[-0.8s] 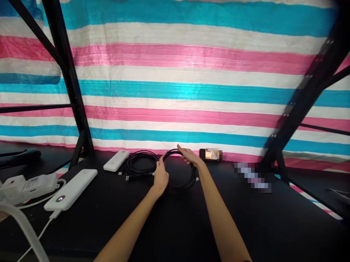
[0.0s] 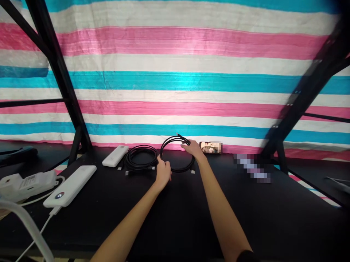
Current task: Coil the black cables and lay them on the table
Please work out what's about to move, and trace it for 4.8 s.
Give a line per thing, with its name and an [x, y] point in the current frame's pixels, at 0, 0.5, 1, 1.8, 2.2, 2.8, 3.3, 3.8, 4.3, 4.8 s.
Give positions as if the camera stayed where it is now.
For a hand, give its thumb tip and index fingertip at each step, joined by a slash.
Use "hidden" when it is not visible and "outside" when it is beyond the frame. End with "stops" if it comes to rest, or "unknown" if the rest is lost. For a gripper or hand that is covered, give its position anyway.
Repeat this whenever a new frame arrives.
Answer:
small coiled black cable: [177, 154] [174, 162] stops
black HDMI cable: [142, 156] [142, 156] [142, 156] [141, 157] [141, 151] [147, 150] [146, 152] [148, 147] [166, 136] [179, 127]
left hand: [169, 161]/[164, 154] [167, 161]/[165, 162] [173, 166]/[171, 164] [154, 161]/[153, 161] [149, 149]/[149, 147] [148, 145]/[150, 145] [133, 150]/[133, 147] [136, 146]/[135, 144] [158, 139]/[153, 138] [177, 107]/[172, 115]
right hand: [181, 144]/[182, 145] [180, 162]/[182, 163] [180, 153]/[181, 151] [185, 144]/[182, 143] [168, 139]/[165, 146] [162, 148]/[157, 147] [162, 149]/[156, 148] [160, 141]/[155, 143] [181, 119]/[172, 118] [191, 116]/[188, 124]

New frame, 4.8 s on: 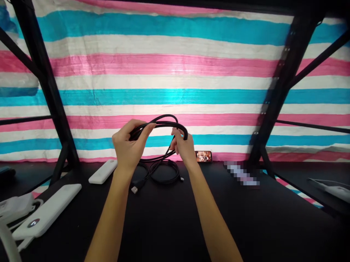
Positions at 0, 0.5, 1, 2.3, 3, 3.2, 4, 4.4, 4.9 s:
black HDMI cable: [159, 140] [149, 148] [141, 146] [166, 135] [155, 148] [154, 148] [161, 157] [159, 156] [160, 140]
left hand: [153, 123]/[150, 130] [134, 120]/[135, 135] [150, 129]/[149, 132] [107, 121]/[117, 127] [144, 124]/[134, 131] [140, 121]/[131, 129] [135, 141]/[127, 148] [120, 129]/[123, 136] [82, 124]/[94, 128]
right hand: [172, 129]/[171, 136] [165, 131]/[169, 124] [145, 141]/[149, 135] [198, 125]/[188, 128] [178, 125]/[170, 130] [167, 131]/[168, 120] [196, 131]/[196, 140] [200, 137]/[198, 139] [229, 126]/[222, 123]

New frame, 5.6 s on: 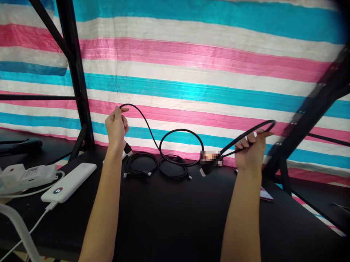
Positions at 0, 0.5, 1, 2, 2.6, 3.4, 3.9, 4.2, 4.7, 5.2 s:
black HDMI cable: [182, 147] [165, 149] [169, 147] [208, 164] [190, 160] [178, 155] [191, 131] [192, 135] [197, 155] [205, 159]
left hand: [121, 102]/[129, 111] [126, 96]/[139, 105] [133, 108]/[139, 117] [205, 192]/[200, 173] [194, 141]/[188, 148] [160, 123]/[160, 136] [122, 115]/[126, 120] [110, 119]/[118, 120] [166, 125]/[169, 134] [202, 165]/[201, 132]
right hand: [266, 126]/[256, 136] [189, 147]/[184, 164] [206, 129]/[195, 135] [277, 120]/[271, 110] [231, 136]/[223, 147] [217, 129]/[214, 129] [284, 130]/[266, 133] [315, 135]/[292, 139] [244, 116]/[233, 121] unknown

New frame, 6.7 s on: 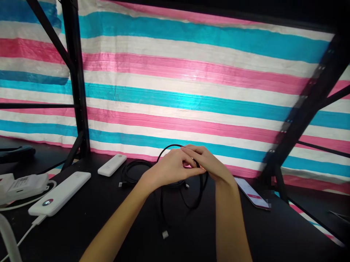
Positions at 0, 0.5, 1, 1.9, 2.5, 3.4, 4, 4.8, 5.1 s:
black HDMI cable: [182, 180] [189, 147] [199, 151] [194, 147] [203, 147] [189, 160] [184, 160] [181, 177] [179, 179]
left hand: [203, 169]/[198, 176] [156, 137]/[155, 139] [137, 131]/[136, 135] [122, 120]/[119, 124] unknown
right hand: [181, 146]/[182, 158] [253, 130]/[238, 129] [283, 135]/[267, 135] [267, 143]/[272, 145] [278, 143]/[281, 141] [231, 135]/[229, 135] [221, 135]/[219, 139] [219, 155]/[216, 158] [212, 162]/[211, 166]

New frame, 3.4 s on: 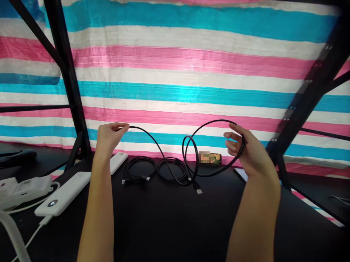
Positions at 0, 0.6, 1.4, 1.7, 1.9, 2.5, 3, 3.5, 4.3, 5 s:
black HDMI cable: [190, 154] [184, 154] [182, 171] [181, 173] [180, 174] [174, 174] [166, 182] [165, 185] [165, 170] [168, 165]
left hand: [130, 127]/[128, 126] [127, 128]/[125, 128] [132, 152]/[132, 152] [132, 154]/[133, 154] [133, 154]/[133, 154] [137, 152]/[137, 151] [162, 161]/[160, 155] [166, 181]/[159, 172] [154, 157]/[153, 164] [158, 161]/[161, 165]
right hand: [232, 125]/[230, 126] [221, 126]/[219, 130] [219, 147]/[217, 150] [213, 155]/[212, 159] [213, 157]/[210, 159] [199, 158]/[193, 163] [161, 218]/[149, 200] [146, 218]/[148, 206] [185, 158]/[193, 170] [180, 161]/[188, 173]

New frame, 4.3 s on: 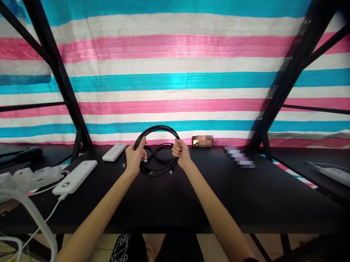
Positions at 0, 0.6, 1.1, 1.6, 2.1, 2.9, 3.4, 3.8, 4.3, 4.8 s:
black HDMI cable: [157, 149] [162, 147] [164, 170] [164, 175] [166, 157] [175, 142] [165, 144] [162, 154] [164, 162] [164, 164]
left hand: [147, 138]/[147, 145] [153, 144]/[156, 148] [154, 147]/[159, 157] [157, 156]/[156, 156] [139, 142]/[146, 143] [123, 138]/[128, 139] [142, 141]/[155, 145] [145, 141]/[152, 150] [148, 143]/[155, 150] [149, 143]/[155, 151]
right hand: [175, 138]/[182, 148] [171, 142]/[179, 152] [169, 146]/[170, 150] [164, 155]/[167, 156] [180, 145]/[184, 149] [193, 141]/[197, 151] [179, 145]/[185, 153] [177, 141]/[172, 148] [170, 146]/[170, 148] [172, 143]/[174, 153]

